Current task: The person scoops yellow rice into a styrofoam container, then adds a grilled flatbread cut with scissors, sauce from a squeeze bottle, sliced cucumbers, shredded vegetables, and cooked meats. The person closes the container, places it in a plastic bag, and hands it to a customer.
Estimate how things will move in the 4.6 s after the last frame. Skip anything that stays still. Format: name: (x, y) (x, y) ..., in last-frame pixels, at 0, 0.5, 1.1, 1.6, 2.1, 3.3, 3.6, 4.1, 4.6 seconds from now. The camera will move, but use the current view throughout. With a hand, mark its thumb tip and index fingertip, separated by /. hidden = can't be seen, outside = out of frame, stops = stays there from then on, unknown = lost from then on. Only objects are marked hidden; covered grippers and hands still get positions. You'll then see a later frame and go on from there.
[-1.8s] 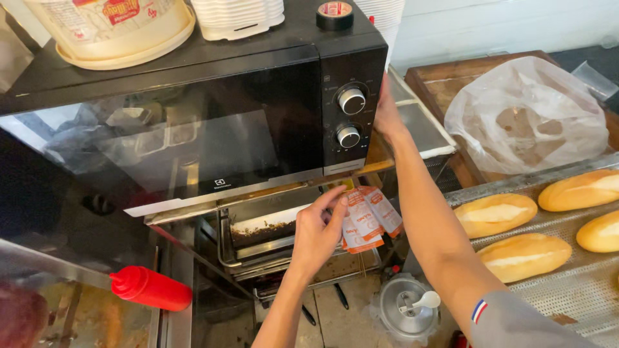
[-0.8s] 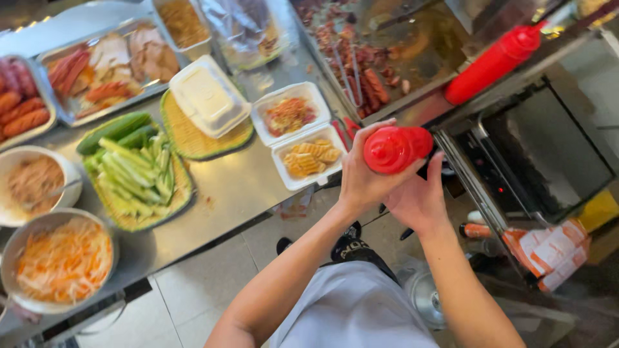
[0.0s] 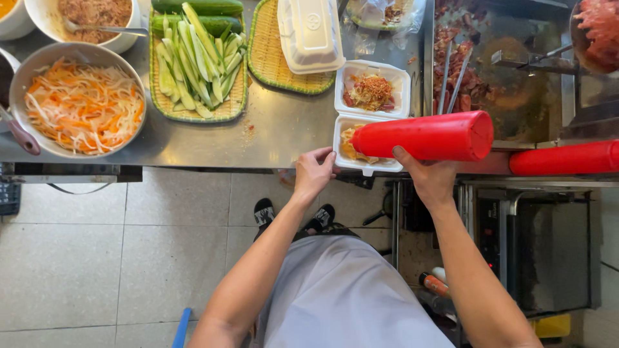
red squeeze bottle: (424, 137) (417, 141) (455, 139) (474, 139) (488, 144) outside outside hidden hidden
red squeeze bottle: (567, 159) (567, 159) (567, 159) (567, 159) (567, 159) (567, 159) (567, 159) (567, 159) (578, 169)
left hand: (334, 153)/(333, 147) (334, 153)/(336, 146) (333, 153)/(335, 147) (330, 152)/(332, 146) (317, 145)/(318, 134) outside outside (577, 243)/(561, 226) (574, 181)/(562, 151)
right hand: (399, 150)/(417, 135) (393, 153)/(414, 134) (431, 142)/(454, 127) (451, 143)/(473, 129) (469, 144)/(491, 131) (594, 326)/outside outside outside (553, 253)/(533, 240)

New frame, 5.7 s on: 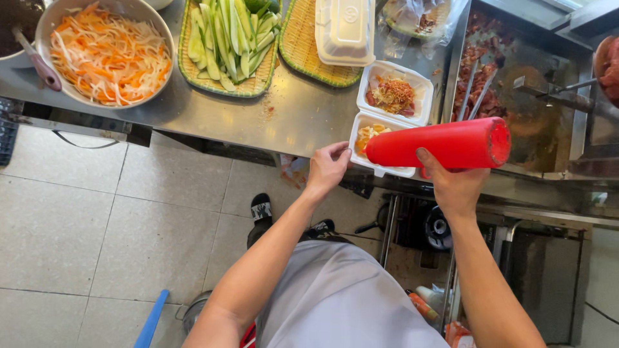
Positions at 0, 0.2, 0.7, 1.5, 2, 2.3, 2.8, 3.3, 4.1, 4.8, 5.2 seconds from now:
red squeeze bottle: (438, 145) (455, 140) (490, 146) (489, 177) (600, 213) outside (605, 201) (597, 197) stops
white styrofoam clamshell container: (390, 117) (391, 116) (389, 118) (389, 123) (389, 123) (389, 123) (389, 123) (372, 123) (403, 120) (426, 118) (422, 112)
left hand: (349, 149)/(346, 142) (349, 151)/(349, 144) (347, 152)/(347, 145) (390, 162)/(390, 161) (565, 234)/(562, 190) (578, 253)/(588, 200) (362, 178)/(360, 181) (308, 145)/(313, 147) (309, 103)/(328, 97) (364, 110)/(393, 108) (380, 123)/(384, 106)
right hand: (424, 148)/(444, 138) (439, 143)/(466, 133) (474, 151)/(504, 141) (503, 179)/(488, 171) (499, 228)/(531, 223) (529, 218)/(553, 215) (549, 188)/(596, 205) (438, 151)/(435, 144) (448, 144)/(433, 131) (409, 131)/(432, 107) (403, 127)/(417, 108)

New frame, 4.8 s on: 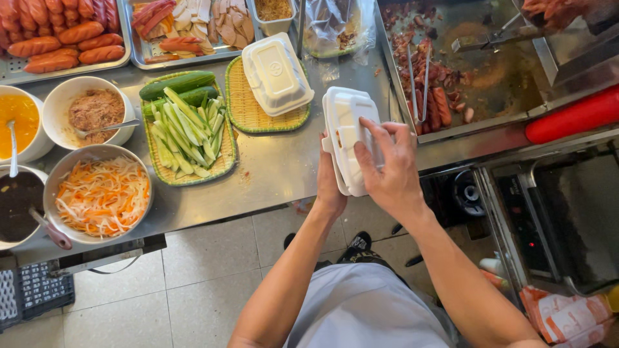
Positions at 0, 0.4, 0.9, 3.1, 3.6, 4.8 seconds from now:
white styrofoam clamshell container: (352, 139) (350, 136) (358, 117) stops
translucent plastic bag: hidden hidden hidden outside (272, 138) (382, 145)
left hand: (320, 139)/(346, 124) (340, 142)/(340, 124) (323, 124)/(325, 116) unknown
right hand: (354, 147)/(365, 118) (353, 142)/(359, 120) (367, 122)/(372, 105) unknown

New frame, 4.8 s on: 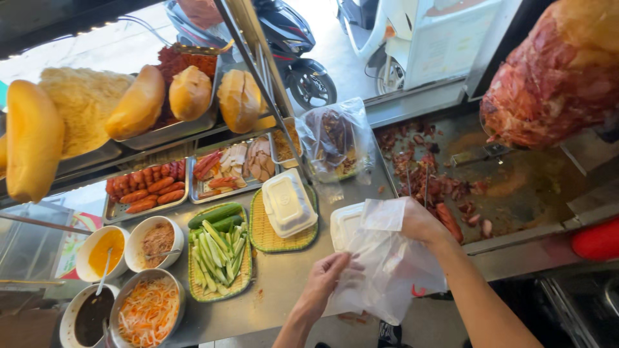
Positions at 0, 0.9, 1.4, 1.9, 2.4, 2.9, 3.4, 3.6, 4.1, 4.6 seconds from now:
white styrofoam clamshell container: (350, 227) (350, 227) (350, 227) (364, 237) (296, 291) (308, 255) (272, 276) (272, 281) (267, 284) (262, 284)
translucent plastic bag: (389, 263) (309, 239) (294, 243) (273, 279) (251, 285) (312, 261) (283, 276) (284, 279) (280, 280) (275, 281)
left hand: (347, 260)/(356, 260) (264, 255)/(262, 261) (239, 261)/(233, 246) (229, 258)/(240, 245) (220, 299)/(243, 264) (263, 307)/(260, 268) (227, 277)/(252, 250) (223, 282)/(248, 254) (219, 282)/(249, 257) (213, 278)/(248, 252)
right hand: (380, 223)/(373, 217) (348, 230)/(351, 226) (331, 204)/(329, 195) (364, 237)/(388, 227) (309, 276)/(295, 286) (331, 258)/(331, 255) (304, 273)/(305, 278) (229, 170)/(230, 178) (194, 136)/(199, 141) (299, 279)/(300, 274)

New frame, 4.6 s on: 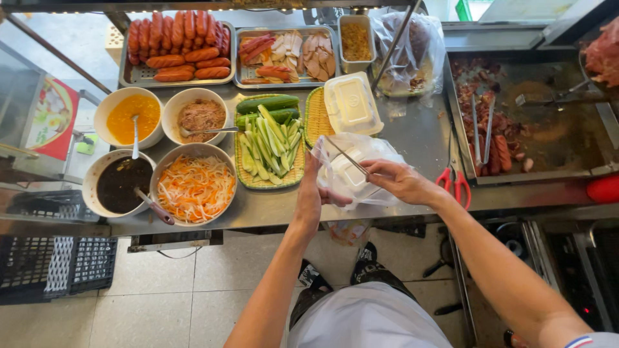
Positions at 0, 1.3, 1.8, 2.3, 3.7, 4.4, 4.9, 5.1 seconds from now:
white styrofoam clamshell container: (356, 170) outside outside outside outside outside hidden hidden
translucent plastic bag: (360, 172) outside outside outside outside outside hidden hidden
left hand: (305, 156)/(321, 144) outside outside outside outside/(91, 0) (93, 54)/(99, 57) (66, 57)/(80, 59) (41, 47)/(50, 48)
right hand: (368, 178)/(364, 176) outside outside outside outside outside outside outside

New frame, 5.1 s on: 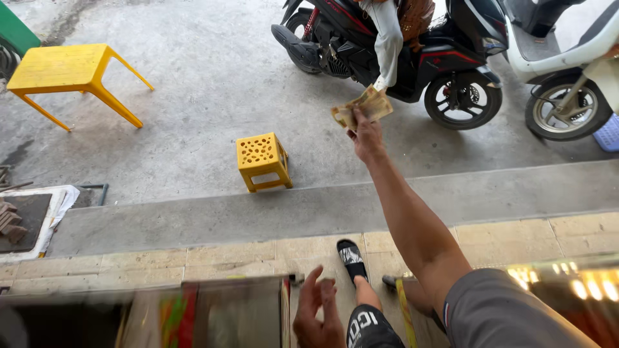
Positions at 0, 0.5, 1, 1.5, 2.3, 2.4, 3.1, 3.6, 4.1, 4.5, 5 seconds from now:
yellowish banknotes: (362, 108) (413, 336) outside outside hidden hidden hidden hidden hidden hidden hidden
left hand: (323, 284)/(318, 271) outside outside outside outside outside outside outside outside outside outside
right hand: (354, 98)/(353, 99) (392, 333)/(387, 325) outside outside outside outside outside outside outside outside outside

